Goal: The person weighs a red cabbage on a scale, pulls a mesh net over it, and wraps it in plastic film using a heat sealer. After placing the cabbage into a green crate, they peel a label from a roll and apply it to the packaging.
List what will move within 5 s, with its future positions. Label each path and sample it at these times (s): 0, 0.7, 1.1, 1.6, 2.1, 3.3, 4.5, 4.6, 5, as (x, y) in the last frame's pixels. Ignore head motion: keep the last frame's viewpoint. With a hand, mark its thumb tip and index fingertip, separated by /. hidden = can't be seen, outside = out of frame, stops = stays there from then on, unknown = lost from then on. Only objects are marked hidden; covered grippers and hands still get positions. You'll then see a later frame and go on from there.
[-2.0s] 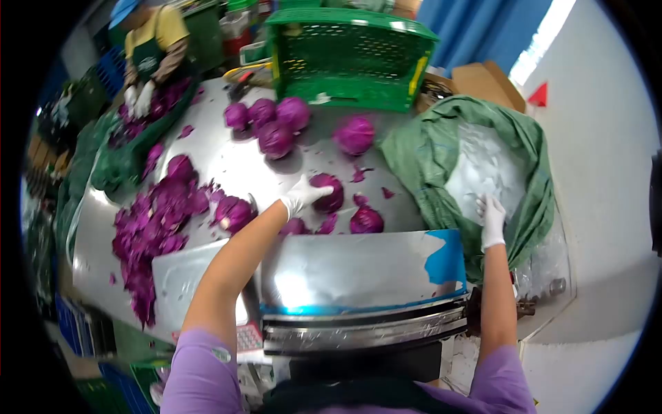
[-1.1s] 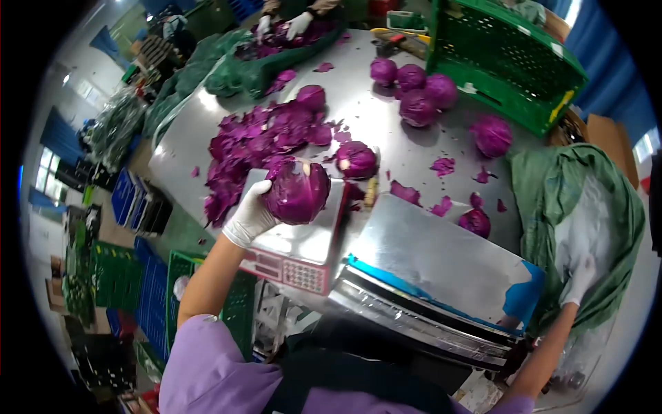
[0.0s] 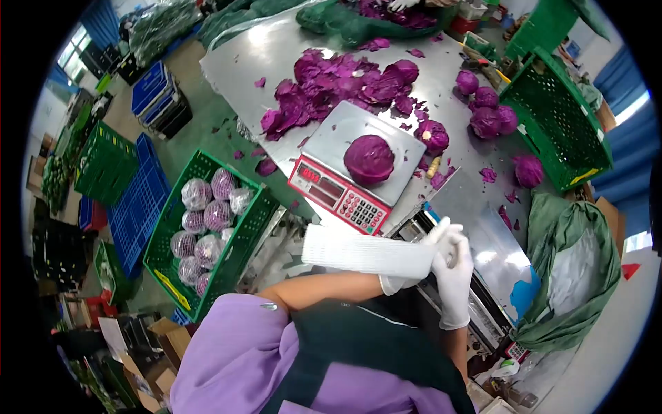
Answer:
dark red cabbage: (369, 159) (369, 159) (388, 160) (366, 169) (450, 242) (502, 266) (469, 301) (424, 325) (416, 310)
white foam mesh net: (367, 252) (357, 269) (392, 185) (371, 221) (442, 247) (499, 261) (468, 299) (423, 326) (415, 314)
clear plastic film piece: hidden hidden hidden hidden hidden hidden (500, 310) (456, 332) (436, 324)
left hand: (445, 224)/(461, 228) (377, 183)/(382, 207) (358, 167)/(364, 174) (334, 156)/(384, 158) (436, 204)/(454, 217) (432, 242)/(450, 245) (494, 287)/(479, 276) (460, 298)/(429, 317) (389, 293)/(382, 296)
right hand: (429, 252)/(434, 238) (419, 227)/(409, 219) (424, 148)/(423, 145) (410, 226)/(396, 219) (478, 240)/(469, 227) (498, 330)/(501, 317) (507, 313)/(491, 300) (469, 325)/(438, 331) (447, 359)/(438, 355)

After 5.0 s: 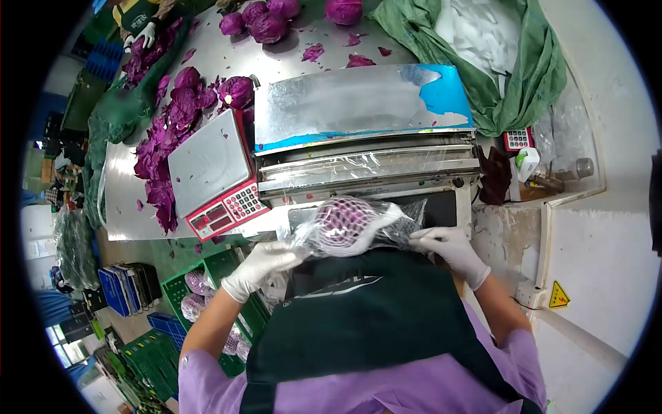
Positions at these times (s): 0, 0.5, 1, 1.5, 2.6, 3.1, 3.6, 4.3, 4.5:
dark red cabbage: (344, 224) (326, 226) (293, 250) (285, 299) (316, 253) (226, 338) (228, 364) stops
white foam mesh net: (348, 227) (329, 230) (294, 251) (285, 299) (316, 253) (226, 338) (228, 364) stops
clear plastic film piece: (352, 226) (334, 226) (303, 246) (292, 295) (316, 253) (227, 337) (228, 364) stops
bright purple cabbage: hidden hidden hidden hidden hidden hidden hidden (322, 44) (346, 28)
left hand: (290, 244)/(300, 246) (238, 237)/(241, 239) (265, 219)/(269, 225) (262, 246)/(273, 246) (247, 252)/(277, 252) (206, 359)/(205, 342) (183, 284)/(191, 277) (303, 39)/(282, 28) (350, 36)/(330, 18)
right hand: (423, 234)/(414, 237) (420, 175)/(418, 180) (315, 212)/(319, 209) (252, 250)/(246, 247) (263, 218)/(254, 263) (203, 254)/(208, 260) (221, 253)/(226, 258) (368, 127)/(359, 133) (409, 89)/(399, 92)

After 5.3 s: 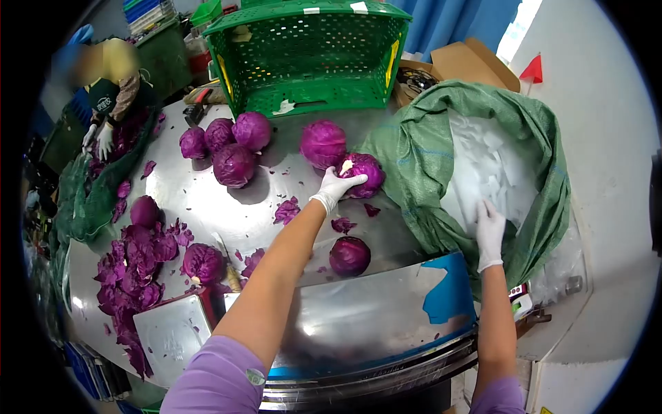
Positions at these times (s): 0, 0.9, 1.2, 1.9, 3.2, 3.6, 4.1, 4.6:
bright purple cabbage: (360, 175) (216, 252) (151, 341) (150, 347) (142, 364) stops
white foam mesh net: hidden (499, 259) (485, 289) (297, 392) (128, 337) stops
left hand: (365, 174)/(337, 163) (189, 256)/(226, 237) (166, 353)/(122, 321) (127, 346)/(128, 332) (152, 349)/(141, 347) (118, 362)/(118, 358) (146, 355)/(142, 355) (121, 369)/(122, 359)
right hand: (478, 200)/(478, 196) (528, 293)/(519, 282) (523, 327)/(515, 315) outside/(370, 412) (131, 337)/(124, 322) (131, 340)/(124, 327) (130, 337)/(126, 322) (128, 334)/(126, 320)

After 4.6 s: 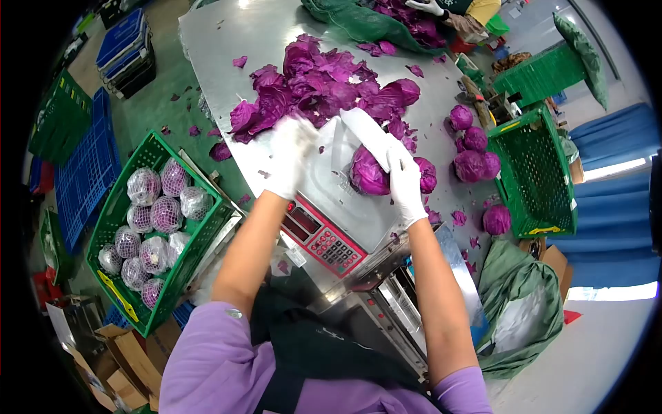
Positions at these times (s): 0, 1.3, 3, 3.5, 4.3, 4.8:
bright purple cabbage: (372, 170) (380, 182) (437, 296) (480, 334) (475, 331) (475, 331)
white foam mesh net: (369, 137) (418, 291) (431, 293) (473, 324) stops
clear plastic film piece: hidden hidden hidden hidden (429, 335) (496, 375)
left hand: (293, 120)/(302, 117) (372, 216)/(377, 245) (430, 262)/(437, 266) (457, 322)/(481, 316) (407, 293)/(423, 295) (525, 348)/(521, 328)
right hand: (394, 148)/(392, 136) (398, 282)/(379, 275) (470, 300)/(454, 286) (485, 335)/(494, 313) (448, 362)/(451, 352) (503, 397)/(499, 391)

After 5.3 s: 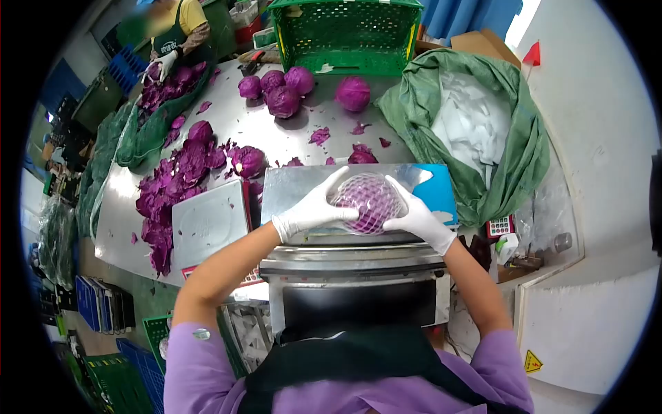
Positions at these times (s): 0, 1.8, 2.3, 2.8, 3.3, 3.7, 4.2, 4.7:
bright purple cabbage: (366, 204) (273, 316) (274, 366) (298, 339) (207, 373) (198, 347) stops
white foam mesh net: (365, 204) (275, 316) (275, 366) (299, 338) (207, 372) (198, 347) stops
clear plastic film piece: (366, 209) (277, 315) (278, 362) (301, 337) (208, 372) (199, 346) stops
left hand: (357, 217)/(346, 169) (259, 283)/(264, 280) (274, 313)/(289, 296) (259, 335)/(283, 326) (186, 378)/(194, 359) (201, 349)/(187, 349) (205, 357)/(194, 353) (226, 377)/(209, 367)
right hand: (381, 225)/(388, 175) (283, 297)/(280, 290) (226, 338)/(216, 322) (270, 298)/(265, 329) (208, 351)/(212, 346) (204, 356)/(209, 357) (194, 361)/(188, 350) (204, 354)/(187, 350)

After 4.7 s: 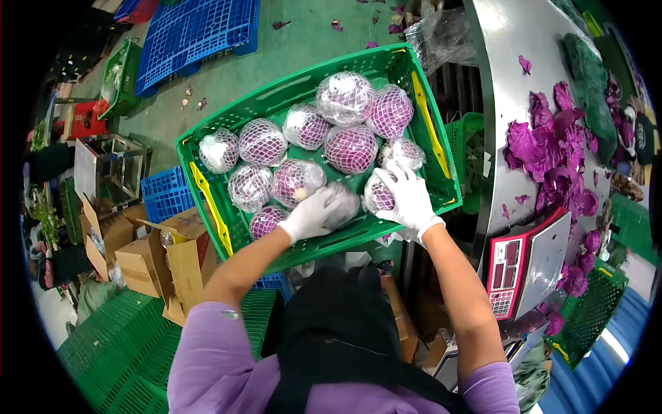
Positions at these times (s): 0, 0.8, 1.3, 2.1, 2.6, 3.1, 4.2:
bright purple cabbage: (386, 194) (377, 191) (375, 210) stops
white foam mesh net: (386, 194) (377, 191) (375, 210) stops
clear plastic film piece: (386, 194) (377, 191) (375, 210) stops
large netted, film-wrapped cabbage: (344, 98) (343, 96) (350, 110) (359, 117) stops
strip of sticker labels: (455, 276) (455, 276) (455, 276) (455, 276) (461, 289) (456, 362) (185, 363)
left hand: (329, 227)/(340, 198) (371, 103)/(364, 74) (368, 111)/(367, 89) (431, 248)/(436, 239) (466, 285)/(462, 279) (465, 363)/(466, 354) (149, 363)/(152, 364)
right hand: (380, 212)/(377, 168) (355, 196)/(367, 171) (375, 95)/(377, 88) (432, 260)/(440, 242) (478, 344)/(488, 331) (484, 362)/(489, 353) (257, 364)/(247, 345)

